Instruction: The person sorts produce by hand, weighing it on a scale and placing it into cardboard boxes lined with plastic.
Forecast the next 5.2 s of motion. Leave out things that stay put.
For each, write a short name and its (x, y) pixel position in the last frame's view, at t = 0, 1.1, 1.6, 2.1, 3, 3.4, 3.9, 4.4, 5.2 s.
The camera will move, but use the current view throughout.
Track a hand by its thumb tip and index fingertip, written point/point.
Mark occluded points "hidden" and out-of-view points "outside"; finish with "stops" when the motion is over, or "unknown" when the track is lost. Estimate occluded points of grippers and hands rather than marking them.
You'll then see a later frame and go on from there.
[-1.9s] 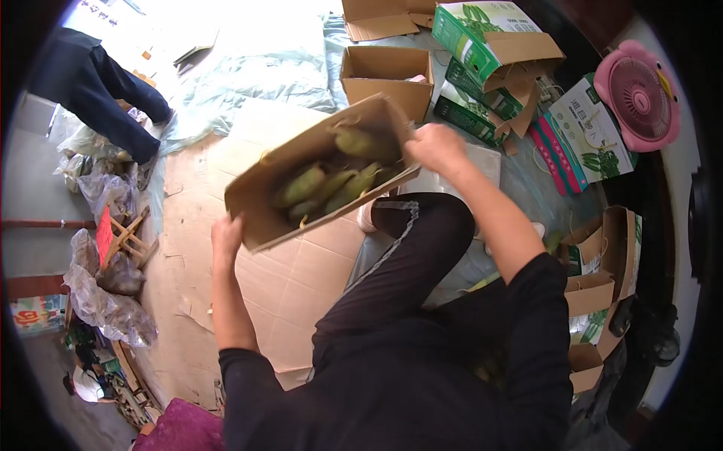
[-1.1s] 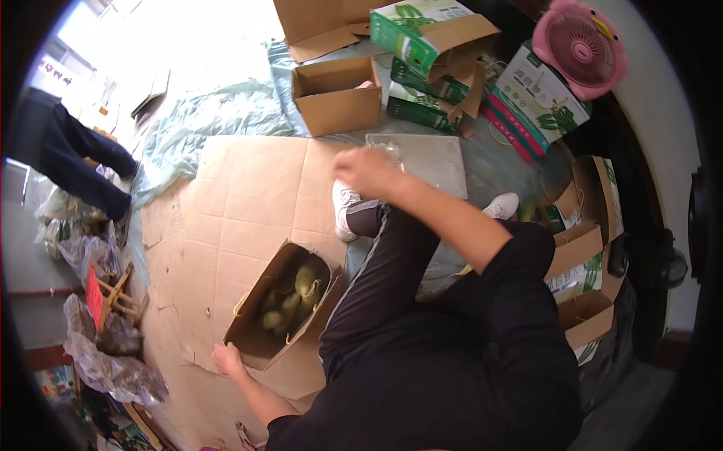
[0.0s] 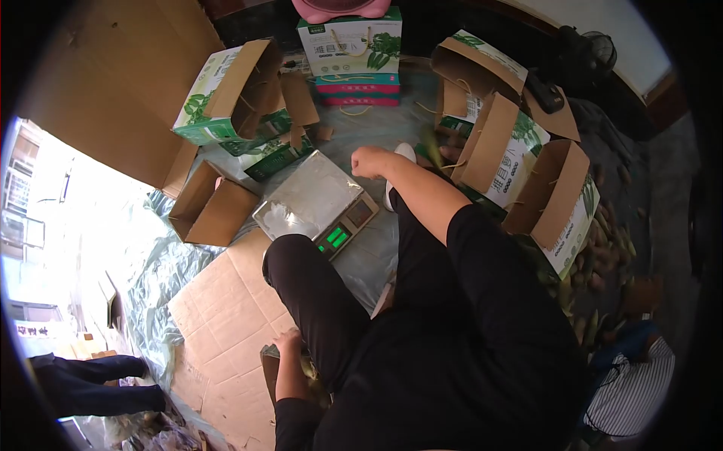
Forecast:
open cardboard box with yellow handles: (554, 205) (554, 205) (560, 200) (570, 206) (340, 105) (282, 199) (295, 178) (287, 190) (295, 190)
left hand: (298, 338)/(295, 334) (301, 360)/(299, 354) (237, 248)/(235, 240) (273, 227)/(269, 218) (262, 241)/(241, 215) (240, 255)/(214, 227) (252, 248)/(231, 220) (257, 246)/(241, 219) (264, 240)/(253, 215)
right hand: (356, 175)/(358, 173) (380, 106)/(379, 101) (551, 191)/(563, 179) (588, 214)/(590, 216) (414, 66)/(406, 43) (301, 153)/(286, 151) (315, 192)/(309, 188) (318, 189)/(311, 192) (458, 225)/(457, 225)

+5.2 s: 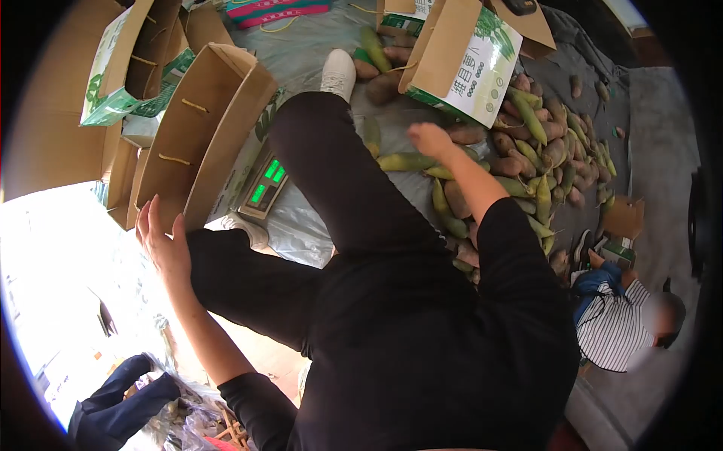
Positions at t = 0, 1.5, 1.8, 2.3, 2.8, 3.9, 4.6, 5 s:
large brown sweet potato: (456, 198) (442, 176) (381, 59) (202, 115) hidden hidden (242, 105) (242, 105)
long green radish: (404, 162) (404, 162) (404, 162) (404, 162) (404, 162) (404, 162) (419, 162) (399, 132)
left hand: (176, 218)/(155, 196) (205, 196)/(200, 188) (204, 201)/(202, 188) (198, 201)/(202, 187) (203, 197)/(202, 185) (208, 191)/(200, 181) (199, 198)/(199, 184) (202, 198)/(199, 184)
right hand: (414, 139)/(412, 138) (447, 185)/(453, 175) (398, 80)/(394, 54) (216, 121)/(204, 95) (223, 87)/(211, 85) (391, 162)/(384, 152) (389, 186)/(381, 178) (402, 143)/(404, 122)

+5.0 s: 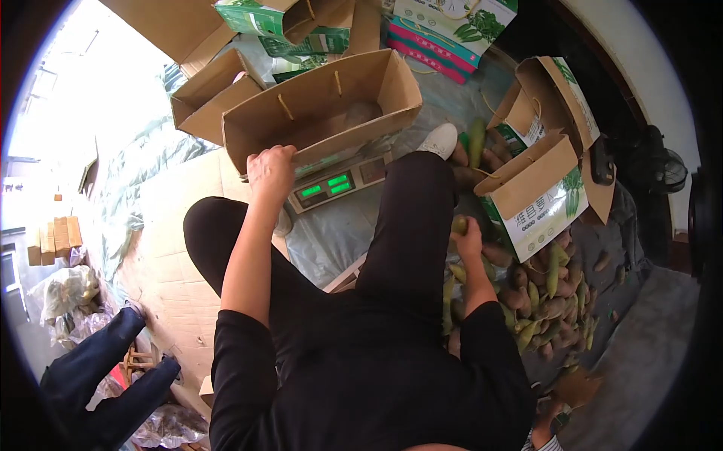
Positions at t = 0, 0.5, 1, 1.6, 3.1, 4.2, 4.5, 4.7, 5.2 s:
long green radish: (460, 225) (491, 99) (307, 117) (315, 130) stops
pale green radish: (496, 255) (496, 255) (496, 255) (496, 255) (496, 252) (303, 121) hidden hidden hidden
right hand: (454, 234)/(466, 219) (504, 107)/(525, 89) (305, 118)/(321, 93) (471, 140)/(470, 134) (483, 247)/(482, 251) (318, 87)/(322, 86) (394, 106)/(393, 102) (469, 152)/(466, 149) (462, 265)/(467, 266)

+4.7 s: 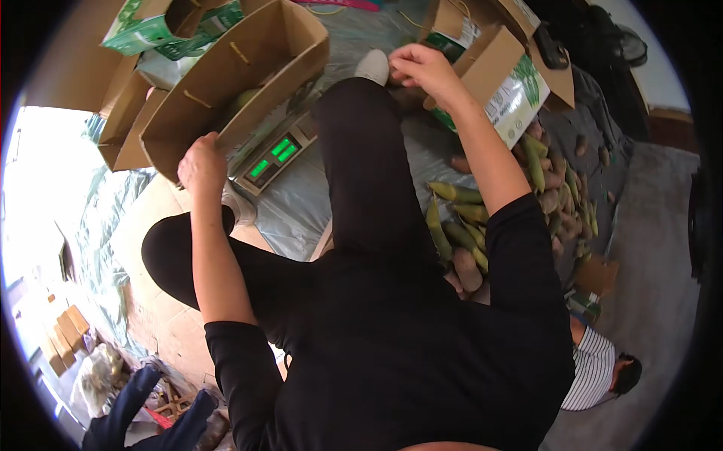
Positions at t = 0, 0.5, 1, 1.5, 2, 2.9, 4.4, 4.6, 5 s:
thick green radish: (458, 193) (458, 193) (461, 194) (460, 198) (440, 160) (270, 33) (250, 89) stops
curved green radish: (438, 231) (438, 231) (438, 231) (438, 231) (438, 231) hidden (422, 220) (425, 212) (429, 199)
left hand: (217, 150)/(216, 136) (223, 150)/(215, 138) (222, 148)/(217, 138) (216, 150)/(215, 137) (215, 152)/(218, 143) (212, 152)/(216, 143) (174, 168)/(164, 143) (169, 167)/(153, 143) (171, 170)/(152, 146)
right hand: (395, 63)/(391, 62) (438, 185)/(444, 184) (434, 188)/(432, 176) (437, 199)/(436, 196) (449, 159)/(450, 146) (252, 18)/(243, 1) (412, 222)/(422, 209) (408, 220)/(411, 213) (427, 191)/(428, 189)

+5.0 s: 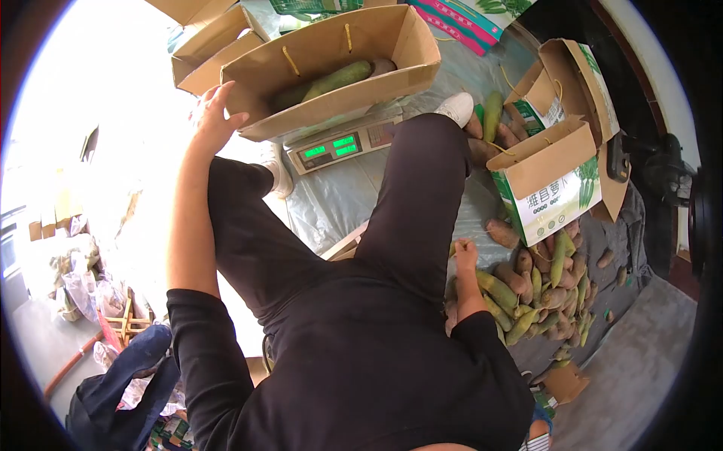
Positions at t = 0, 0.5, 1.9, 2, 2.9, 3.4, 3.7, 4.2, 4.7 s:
curved green radish: (453, 250) (512, 126) (311, 78) stops
small green radish: hidden hidden (450, 181) (450, 181) (450, 181) (454, 184) (463, 197) (500, 93) (361, 75)
right hand: (456, 243)/(457, 241) (548, 144)/(551, 129) (474, 223)/(473, 219) (468, 234)/(467, 230) (399, 207)/(402, 198) (435, 202)/(434, 198) (473, 203)/(471, 196) (540, 116)/(536, 106) (463, 130)/(462, 121)

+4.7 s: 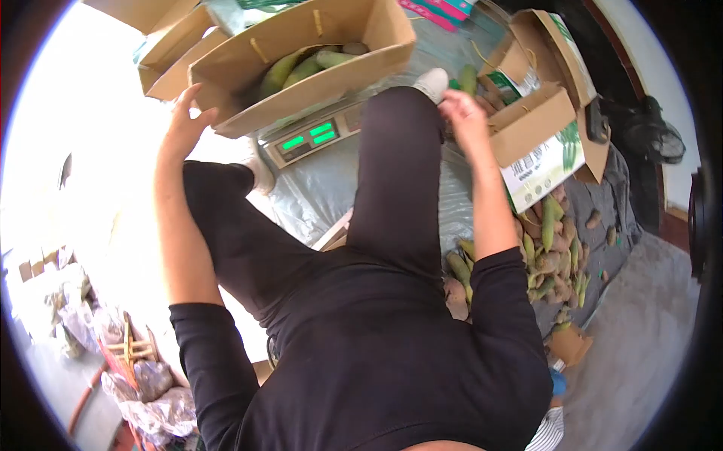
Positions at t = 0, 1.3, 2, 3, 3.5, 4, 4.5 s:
dark green radish: (459, 268) (459, 268) (459, 268) (459, 268) (450, 267) (456, 201) (403, 10)
right hand: (443, 103)/(441, 95) (440, 181)/(440, 176) (442, 236)/(446, 236) (458, 277)/(474, 269) (456, 280)/(467, 266) (453, 219)/(465, 207) (421, 36)/outside

